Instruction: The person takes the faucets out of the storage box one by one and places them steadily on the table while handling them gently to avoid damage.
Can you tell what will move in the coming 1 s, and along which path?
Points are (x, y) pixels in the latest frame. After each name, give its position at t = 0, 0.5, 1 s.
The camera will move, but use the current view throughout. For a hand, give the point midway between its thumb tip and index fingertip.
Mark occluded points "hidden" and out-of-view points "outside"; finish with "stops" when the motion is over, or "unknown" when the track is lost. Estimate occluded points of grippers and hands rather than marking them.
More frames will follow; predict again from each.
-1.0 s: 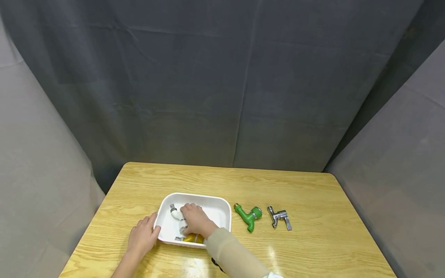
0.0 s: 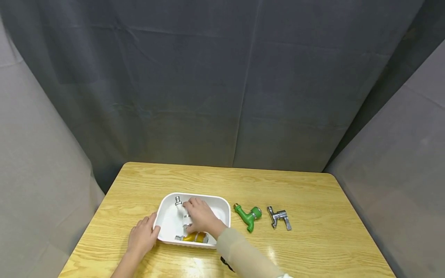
white faucet: (185, 213) (191, 207) (207, 200)
right hand: (193, 215) (199, 209) (213, 203)

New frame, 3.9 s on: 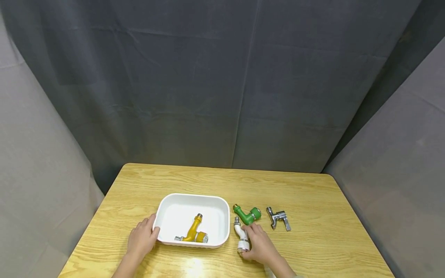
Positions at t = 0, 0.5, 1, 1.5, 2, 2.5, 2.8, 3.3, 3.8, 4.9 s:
right hand: (247, 238) (246, 238) (245, 239) (243, 225) (234, 209) (223, 211) (215, 215) (203, 224) (199, 228) (201, 233)

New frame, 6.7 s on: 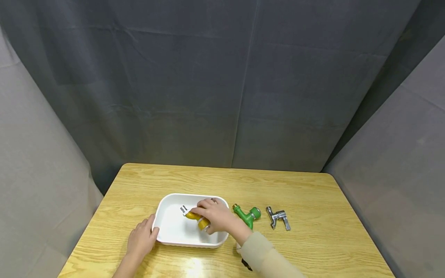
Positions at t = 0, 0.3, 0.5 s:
yellow faucet: (200, 217) (207, 212) (213, 212)
right hand: (206, 218) (212, 214) (217, 213)

